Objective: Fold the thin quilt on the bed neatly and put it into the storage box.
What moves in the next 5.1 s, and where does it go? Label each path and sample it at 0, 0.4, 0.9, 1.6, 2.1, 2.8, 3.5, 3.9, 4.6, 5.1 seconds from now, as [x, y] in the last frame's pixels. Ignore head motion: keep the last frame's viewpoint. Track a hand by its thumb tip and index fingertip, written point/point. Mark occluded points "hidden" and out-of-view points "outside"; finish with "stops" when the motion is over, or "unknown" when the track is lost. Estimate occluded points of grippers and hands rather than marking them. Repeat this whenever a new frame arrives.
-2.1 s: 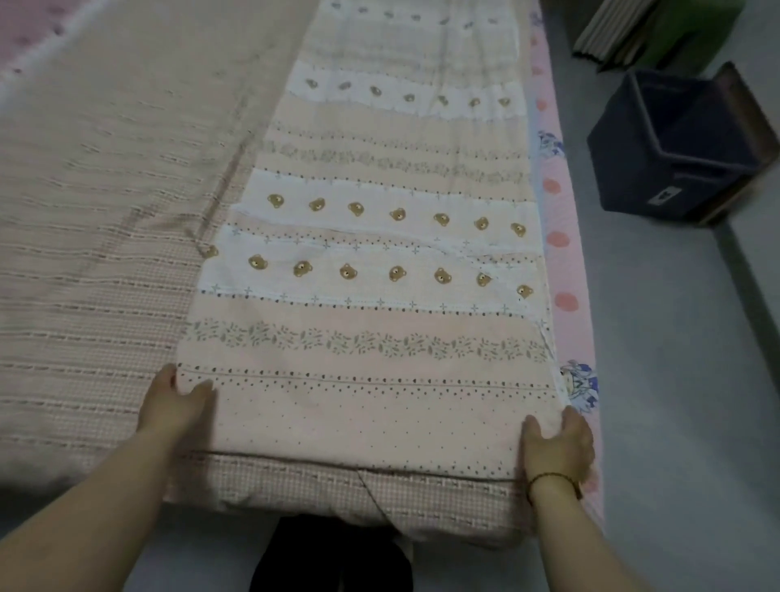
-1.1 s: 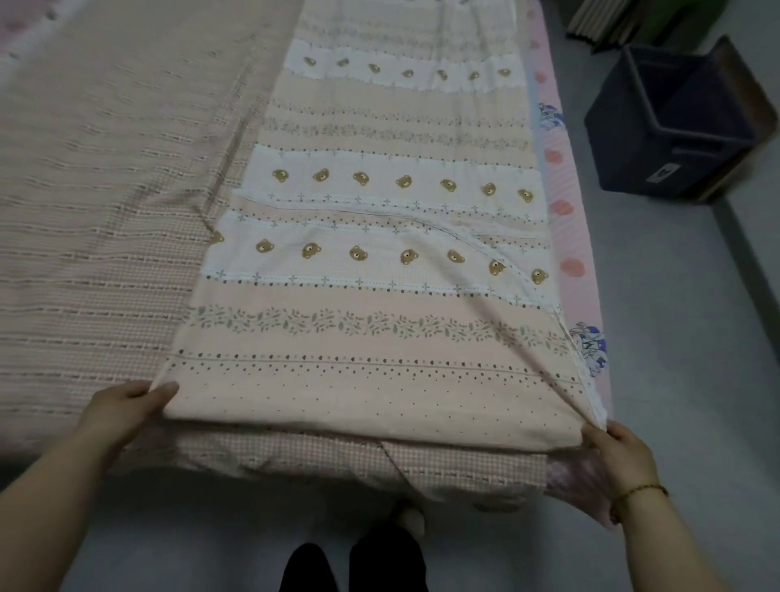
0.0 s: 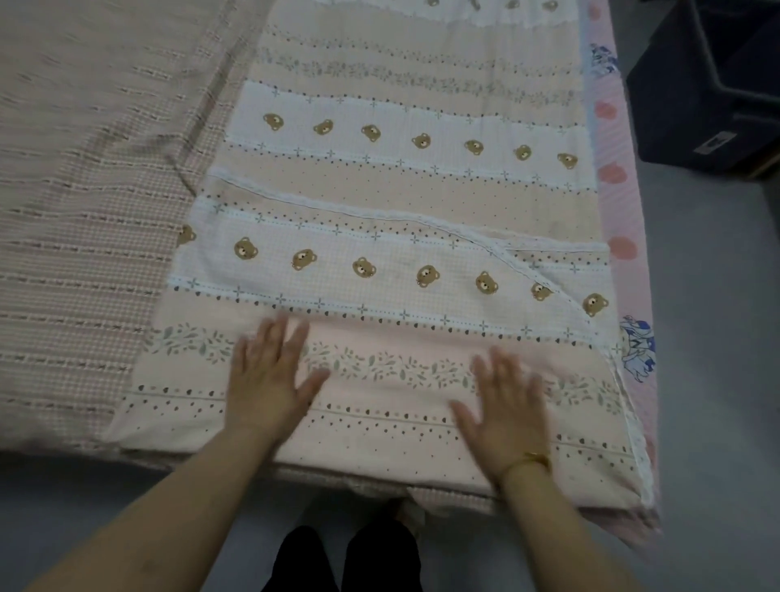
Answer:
peach and white thin quilt with bear print: [408, 207] [418, 199] [411, 190] [420, 200] [423, 205] outside [425, 55] [421, 65] [420, 78] [419, 68]
left hand: [328, 371]/[297, 306] [368, 310]/[358, 292] [298, 228]/[277, 196] [239, 437]/[249, 458] [188, 415]/[202, 430] [211, 98]/[212, 102] [296, 39]/[293, 59] [384, 116]/[363, 119] [256, 38]/[248, 45] [325, 142]/[313, 144]
right hand: [455, 406]/[478, 348] [434, 322]/[447, 288] [491, 266]/[513, 242] [509, 470]/[498, 465] [572, 480]/[551, 471] [642, 169]/[637, 161] [578, 102]/[562, 104] [393, 115]/[405, 101] [556, 110]/[561, 115] [395, 157]/[412, 154]

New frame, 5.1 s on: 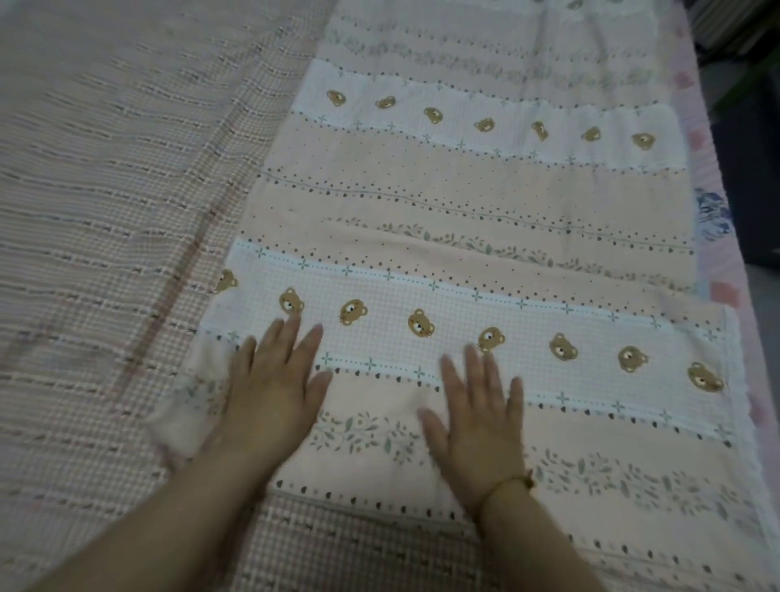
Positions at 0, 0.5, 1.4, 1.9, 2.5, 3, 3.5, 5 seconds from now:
peach and white thin quilt with bear print: [469, 250] [491, 260] [621, 294] [531, 247] [584, 188] [618, 23] [552, 62] [447, 113]
left hand: [328, 362]/[314, 330] [291, 430]/[249, 388] [495, 521]/[430, 505] [344, 465]/[288, 493] [348, 396]/[267, 402] [436, 36]/[376, 28] [472, 155]/[428, 157] [403, 176]/[347, 210]
right hand: [429, 386]/[451, 352] [643, 535]/[641, 452] [699, 576]/[651, 486] outside/[566, 527] [623, 441]/[554, 422] [650, 114]/[603, 93] [594, 115]/[558, 98] [360, 56]/[356, 69]

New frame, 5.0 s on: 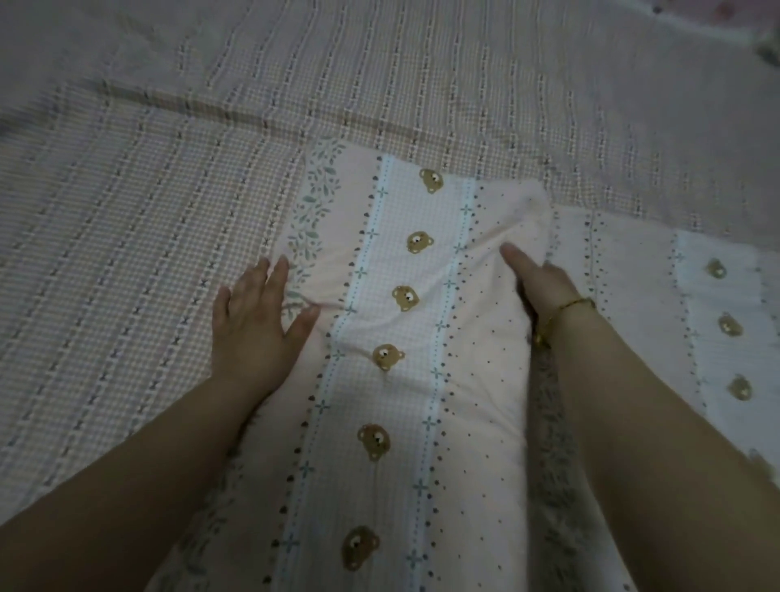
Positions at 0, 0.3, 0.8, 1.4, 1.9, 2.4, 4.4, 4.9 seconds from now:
peach and white thin quilt with bear print: [463, 378] [504, 440] [446, 456] [371, 348] [444, 397] [478, 570] [482, 501] [621, 570]
left hand: [314, 305]/[279, 251] [292, 383]/[247, 319] [211, 457]/[204, 460] [261, 338]/[233, 372] [252, 368]/[250, 383] outside [320, 289]/[317, 226] unknown
right hand: [499, 240]/[519, 255] [469, 425]/[476, 408] [408, 285]/[442, 248] [327, 122]/[338, 138] [313, 324]/[348, 279] outside/[328, 520] [142, 559]/[253, 468] unknown

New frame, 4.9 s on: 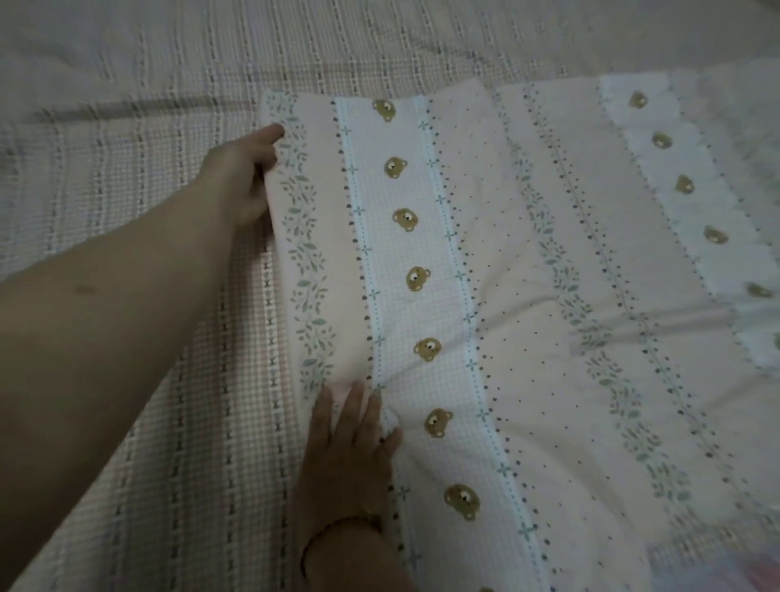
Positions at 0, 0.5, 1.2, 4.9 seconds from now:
peach and white thin quilt with bear print: [632, 315] outside outside outside

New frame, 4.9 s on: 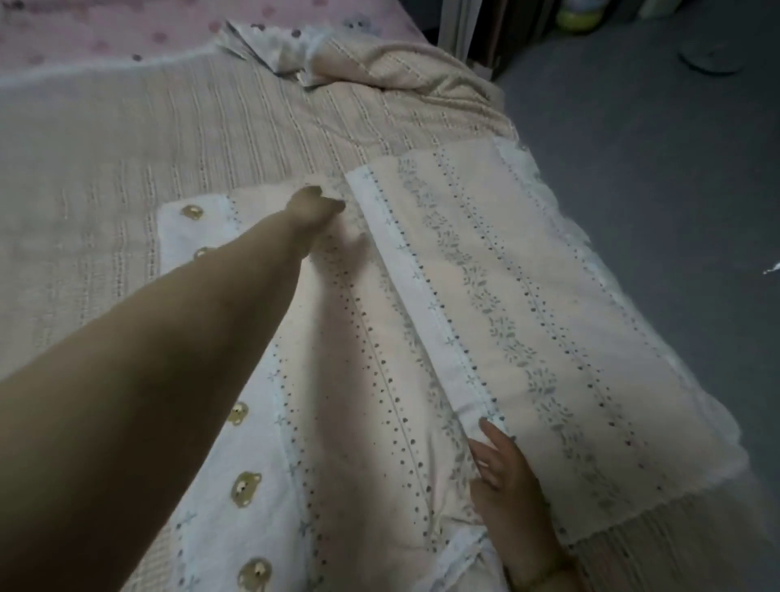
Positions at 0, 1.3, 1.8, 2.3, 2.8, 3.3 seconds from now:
peach and white thin quilt with bear print: [420, 354] [344, 378] [172, 414] [253, 435] [243, 444] [256, 433]
left hand: [343, 204]/[340, 206] [200, 319]/[198, 284] [46, 223]/[45, 154] [25, 397]/[33, 349] outside/[270, 580] outside
right hand: [465, 472]/[461, 412] outside/[224, 531] outside outside outside/[320, 562] outside

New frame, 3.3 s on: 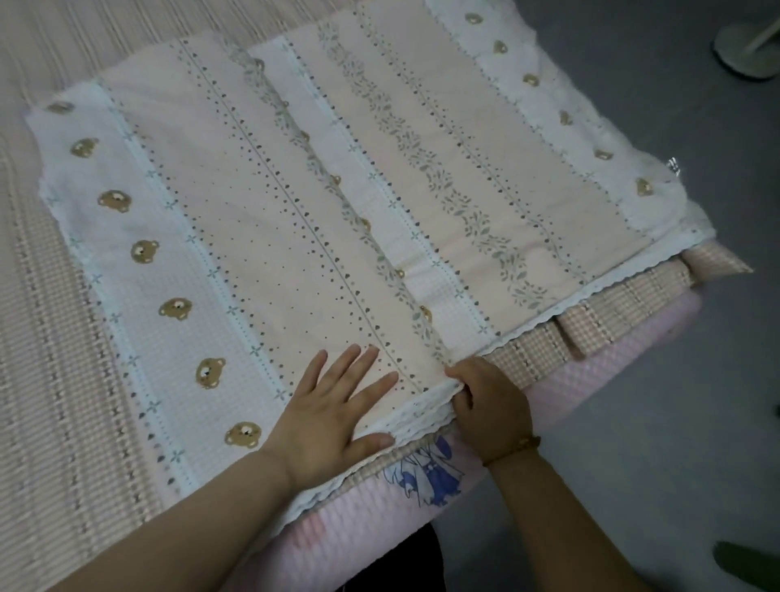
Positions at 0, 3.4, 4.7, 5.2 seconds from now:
peach and white thin quilt with bear print: [347, 226] [441, 144] [329, 214] [311, 233]
left hand: [394, 416]/[388, 372] outside [186, 467]/[178, 464] [219, 530]/[201, 557]
right hand: [453, 384]/[441, 388] [458, 169]/[414, 126] [287, 322]/[286, 277] [274, 324]/[278, 293]

